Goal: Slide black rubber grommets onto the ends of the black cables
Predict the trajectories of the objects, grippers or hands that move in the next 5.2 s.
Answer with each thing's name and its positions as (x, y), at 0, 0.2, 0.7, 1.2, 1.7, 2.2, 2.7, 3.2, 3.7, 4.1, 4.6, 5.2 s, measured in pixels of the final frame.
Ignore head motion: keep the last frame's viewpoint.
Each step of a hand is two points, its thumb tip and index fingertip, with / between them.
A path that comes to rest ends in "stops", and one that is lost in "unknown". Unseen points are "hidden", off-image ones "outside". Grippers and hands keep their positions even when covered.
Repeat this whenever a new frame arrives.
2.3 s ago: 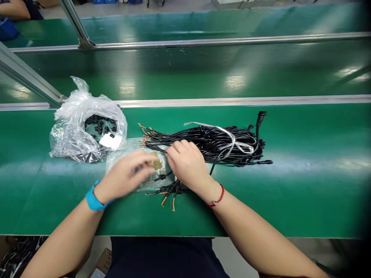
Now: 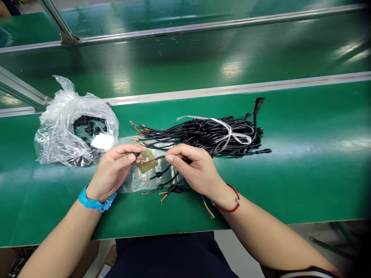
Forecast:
black rubber grommet: (137, 154) (139, 156) (141, 159) (144, 158) (145, 158) (146, 160) (149, 163) (153, 166) (157, 171) (151, 161) (154, 166) (158, 170)
black cable with coloured wire ends: (161, 157) (161, 157) (162, 153) (163, 151) (164, 150) (156, 162) (157, 163) (161, 166) (160, 171) (156, 161) (159, 166) (161, 169)
left hand: (137, 155)/(139, 150) (139, 156)/(142, 149) (143, 160)/(144, 151) (144, 160)/(145, 154) (145, 158)/(148, 154) (147, 163)/(147, 154) (151, 166)/(149, 161) (154, 169)/(153, 164) (156, 175)/(156, 170) (154, 166)/(153, 160) (154, 170)/(152, 166) (158, 173)/(160, 172)
right hand: (167, 155)/(166, 162) (167, 155)/(166, 162) (168, 153)/(167, 159) (170, 152)/(169, 158) (171, 152)/(170, 158) (163, 163)/(160, 166) (165, 165)/(163, 170) (167, 168)/(172, 176) (165, 172)/(168, 179) (159, 164)/(159, 168) (160, 164)/(164, 175) (160, 167)/(166, 177)

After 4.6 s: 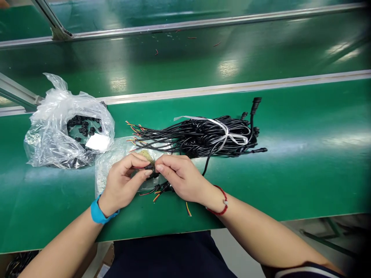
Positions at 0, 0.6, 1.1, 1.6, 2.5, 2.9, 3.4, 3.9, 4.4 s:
black rubber grommet: hidden hidden hidden hidden hidden hidden (87, 134) (106, 139) (129, 149)
black cable with coloured wire ends: hidden hidden hidden hidden (152, 150) (140, 169) (147, 159) (152, 162) (153, 157)
left hand: (150, 171)/(148, 168) (155, 175)/(156, 174) (150, 169)/(151, 167) (151, 170)/(153, 169) (122, 159)/(126, 158) (93, 139)/(93, 132) (91, 137)/(90, 134) (106, 142)/(112, 135) (129, 152)/(131, 146)
right hand: (157, 166)/(161, 177) (157, 168)/(162, 179) (157, 164)/(156, 174) (154, 167)/(159, 178) (158, 152)/(159, 153) (147, 172)/(140, 169) (160, 163)/(146, 159) (160, 162)/(155, 163) (157, 159)/(154, 158)

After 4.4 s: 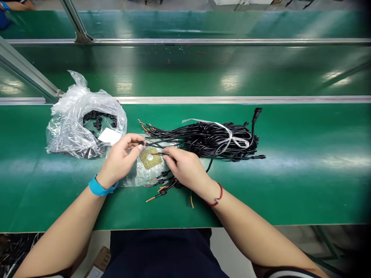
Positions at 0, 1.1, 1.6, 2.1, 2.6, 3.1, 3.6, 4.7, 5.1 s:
black rubber grommet: (142, 144) (151, 149) (154, 152) (151, 150) (151, 152) (155, 155) (155, 155) (159, 158) (160, 159)
black cable with coloured wire ends: (161, 154) (172, 154) (173, 153) (169, 159) (170, 159) (174, 154) stops
left hand: (142, 146)/(144, 141) (153, 148)/(154, 146) (155, 153)/(155, 149) (153, 152)/(153, 147) (151, 155)/(153, 147) (155, 157)/(157, 150) (155, 158)/(158, 152) (161, 156)/(161, 160) (160, 157)/(162, 160)
right hand: (166, 156)/(162, 155) (177, 156)/(173, 159) (177, 156)/(175, 158) (175, 160)/(170, 162) (176, 160)/(172, 162) (180, 157)/(176, 160) stops

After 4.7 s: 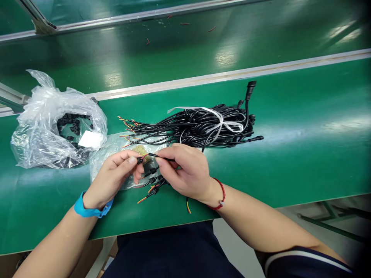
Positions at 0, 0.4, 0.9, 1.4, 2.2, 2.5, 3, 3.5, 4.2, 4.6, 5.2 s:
black rubber grommet: (139, 160) (139, 161) (132, 156) (129, 157) (139, 164) (145, 169) (139, 159) (146, 162) (144, 162) (146, 165) (145, 166)
black cable with coloured wire ends: (154, 155) (154, 154) (151, 161) (151, 161) (146, 164) (149, 168) (146, 158) (149, 161) (149, 162) stops
left hand: (139, 158)/(143, 161) (138, 159)/(143, 161) (133, 157)/(135, 152) (131, 159)/(130, 151) (141, 165)/(142, 163) (146, 172)/(148, 167) (142, 163)/(140, 157) (148, 165)/(148, 162) (145, 165)/(147, 161) (147, 166)/(150, 163) (145, 170)/(146, 168)
right hand: (160, 157)/(156, 161) (159, 157)/(157, 161) (157, 162)/(154, 167) (157, 162)/(154, 168) (151, 166)/(151, 170) (152, 167)/(152, 173) (151, 159)/(147, 163) (152, 160)/(153, 169) (151, 163)/(152, 172) stops

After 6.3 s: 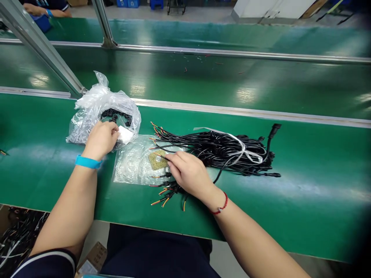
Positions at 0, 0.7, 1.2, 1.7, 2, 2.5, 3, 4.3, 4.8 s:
black rubber grommet: hidden (133, 129) (153, 145) (163, 151) (162, 151) (162, 151) (165, 153) (175, 166) (173, 160)
black cable with coloured wire ends: (164, 158) (167, 161) (167, 160) (180, 157) (180, 157) (179, 158) (182, 155) (178, 166) (179, 161)
left hand: (117, 134)/(118, 135) (134, 133)/(134, 127) (155, 146)/(154, 141) (164, 150)/(163, 149) (163, 151)/(166, 146) (165, 151)/(167, 149) (166, 152)/(168, 150) (173, 170)/(176, 168) (173, 164)/(174, 161)
right hand: (171, 162)/(166, 159) (175, 164)/(172, 167) (175, 163)/(172, 166) (185, 159)/(180, 161) (185, 159)/(180, 161) (183, 160)/(179, 162) (187, 157)/(183, 159) (181, 165)/(179, 172) (183, 163)/(177, 166)

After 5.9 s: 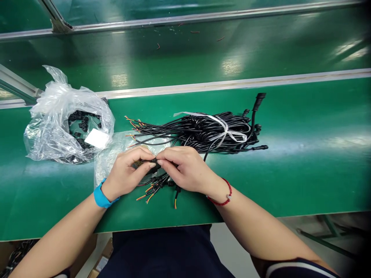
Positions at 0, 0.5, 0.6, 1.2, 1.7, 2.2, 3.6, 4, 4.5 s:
black rubber grommet: hidden hidden hidden hidden hidden (99, 130) (132, 154) (135, 154) (139, 155)
black cable with coloured wire ends: (158, 161) (167, 182) (171, 184) hidden hidden hidden hidden hidden hidden
black cable with coloured wire ends: hidden (153, 145) (152, 146) (144, 159) (149, 154) (150, 154) (152, 154) (143, 158) (153, 155)
left hand: (155, 164)/(156, 162) (161, 188)/(166, 186) (164, 196)/(171, 191) (86, 135)/(85, 128) (84, 132)/(85, 128) (100, 133)/(106, 128) (138, 152)/(139, 158) (139, 157)/(141, 161) (140, 156)/(143, 151)
right hand: (161, 160)/(157, 166) (164, 152)/(156, 149) (161, 150)/(157, 148) (150, 159)/(146, 157) (156, 156)/(154, 159) (156, 154)/(154, 156) (151, 157)/(145, 152) (144, 159)/(142, 161) (151, 153)/(149, 159)

